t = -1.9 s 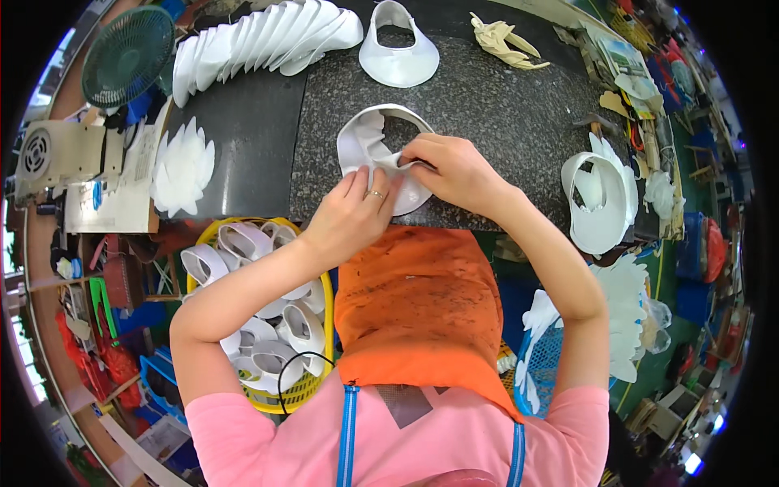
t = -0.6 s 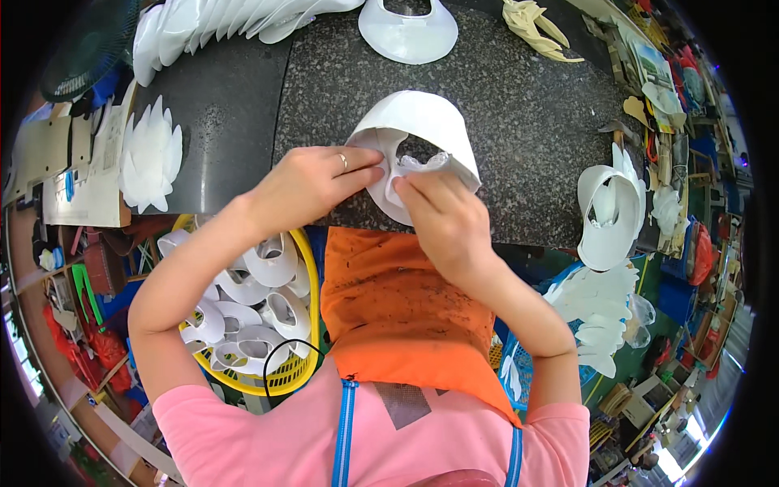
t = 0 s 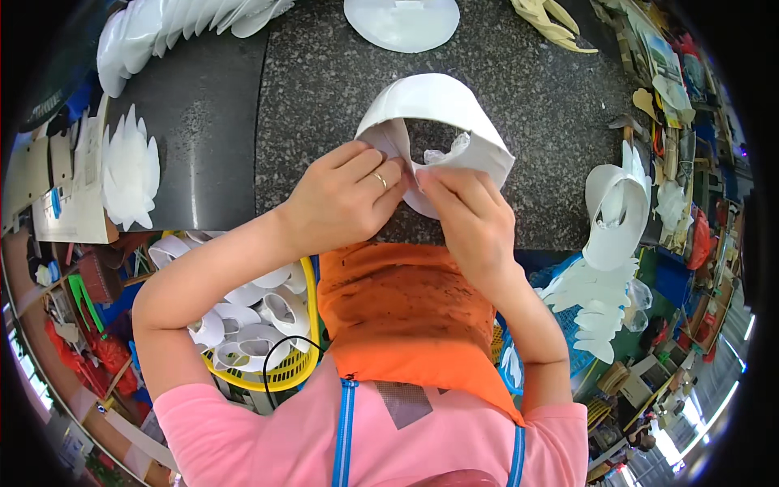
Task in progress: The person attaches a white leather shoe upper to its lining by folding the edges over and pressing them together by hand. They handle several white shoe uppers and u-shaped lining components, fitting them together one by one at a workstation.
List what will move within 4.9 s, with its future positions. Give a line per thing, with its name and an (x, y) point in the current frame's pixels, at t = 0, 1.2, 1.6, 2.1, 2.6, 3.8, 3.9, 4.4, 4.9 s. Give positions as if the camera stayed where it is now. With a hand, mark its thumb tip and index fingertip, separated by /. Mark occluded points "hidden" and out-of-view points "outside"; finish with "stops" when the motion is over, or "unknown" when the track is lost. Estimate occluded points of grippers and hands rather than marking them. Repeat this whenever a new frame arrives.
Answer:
white shoe upper with rhinestone bow: (435, 141) (442, 139) (387, 141) (377, 136) (380, 145) (411, 160) (411, 160) (441, 120) (442, 119)
left hand: (384, 195)/(395, 181) (366, 192)/(399, 170) (323, 178)/(347, 133) (317, 164)/(331, 139) (322, 178)/(342, 144) (379, 125)/(401, 94) (425, 163)/(423, 116) (401, 158)/(415, 122) (406, 152)/(412, 141)
right hand: (436, 201)/(423, 175) (383, 193)/(380, 151) (372, 167)/(368, 156) (367, 174)/(363, 157) (377, 182)/(367, 159) (427, 243)/(434, 236) (423, 177)/(441, 174) (475, 159)/(466, 139) (451, 156)/(455, 150)

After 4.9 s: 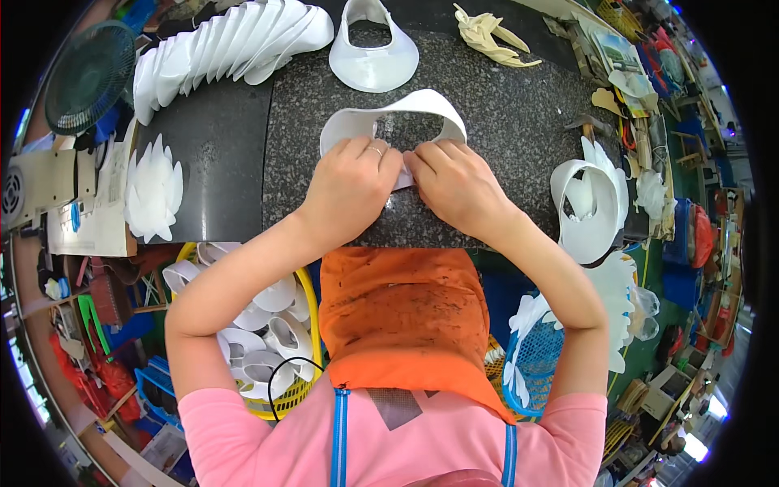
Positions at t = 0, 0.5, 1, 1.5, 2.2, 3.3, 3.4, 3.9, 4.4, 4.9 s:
white shoe upper with rhinestone bow: (394, 134) (392, 127) (396, 141) (393, 137) (390, 143) (455, 144) (458, 144) (419, 134) (443, 164) (390, 160)
left hand: (382, 174)/(386, 164) (389, 163)/(394, 142) (379, 172)/(384, 159) (373, 190)/(386, 170) (399, 224)/(414, 173) (431, 191)/(444, 172) (432, 191)/(446, 172) (440, 205)/(430, 171) (403, 201)/(415, 174) (385, 202)/(387, 160)
right hand: (421, 174)/(423, 169) (419, 155)/(417, 150) (421, 176)/(419, 169) (423, 198)/(410, 171) (437, 204)/(427, 178) (486, 199)/(478, 185) (484, 204)/(472, 183) (454, 172)/(445, 159) (440, 221)/(450, 203) (398, 183)/(380, 162)

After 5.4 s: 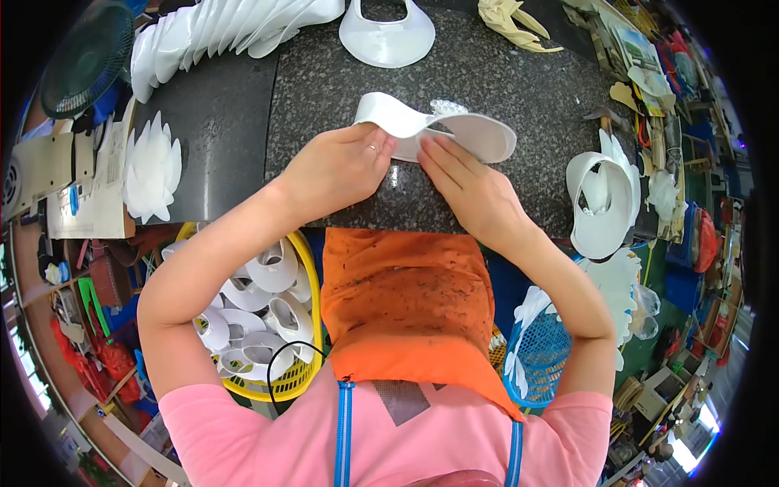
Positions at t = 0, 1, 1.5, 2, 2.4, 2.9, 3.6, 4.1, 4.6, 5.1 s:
white shoe upper with rhinestone bow: (435, 129) (419, 131) (423, 182) (445, 202) (429, 122) (441, 132) (435, 167) (425, 198) (424, 208) (430, 217)
left hand: (370, 160)/(385, 137) (402, 193)/(425, 170) (393, 136)/(409, 107) (407, 179)/(431, 136) (433, 193)/(426, 168) (453, 207)/(436, 205) (465, 217)/(454, 222) (425, 159)/(417, 131) (428, 174)/(410, 169) (423, 160)/(413, 144)
right hand: (450, 187)/(427, 157) (468, 159)/(471, 146) (464, 142)/(473, 116) (458, 158)/(466, 148) (499, 136)/(478, 132) (459, 128)/(440, 136) (456, 114)/(434, 125) (431, 178)/(434, 171) (433, 209)/(422, 191) (441, 190)/(424, 178)

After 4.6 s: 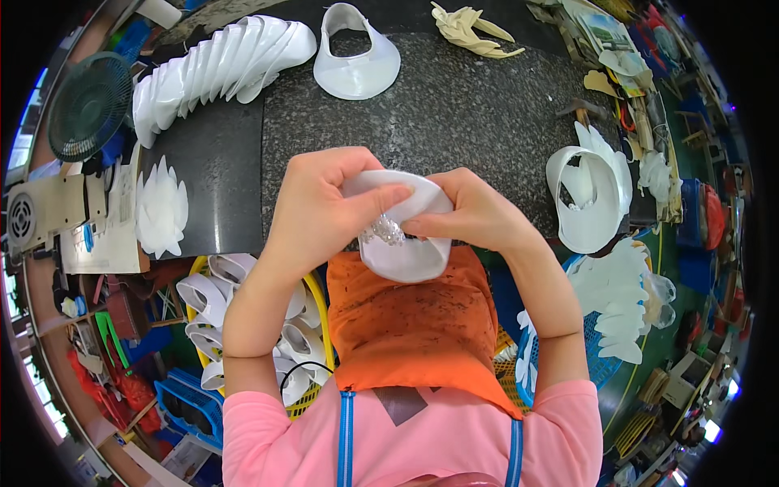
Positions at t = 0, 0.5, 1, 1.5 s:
white shoe upper with rhinestone bow: (400, 224) (408, 232) (407, 207) (390, 204)
left hand: (398, 193)/(382, 191) (391, 181)/(384, 167) (360, 214)/(376, 211) (346, 183)/(359, 182)
right hand: (409, 225)/(401, 210) (414, 206)/(403, 197) (440, 189)/(423, 176) (425, 185)/(414, 181)

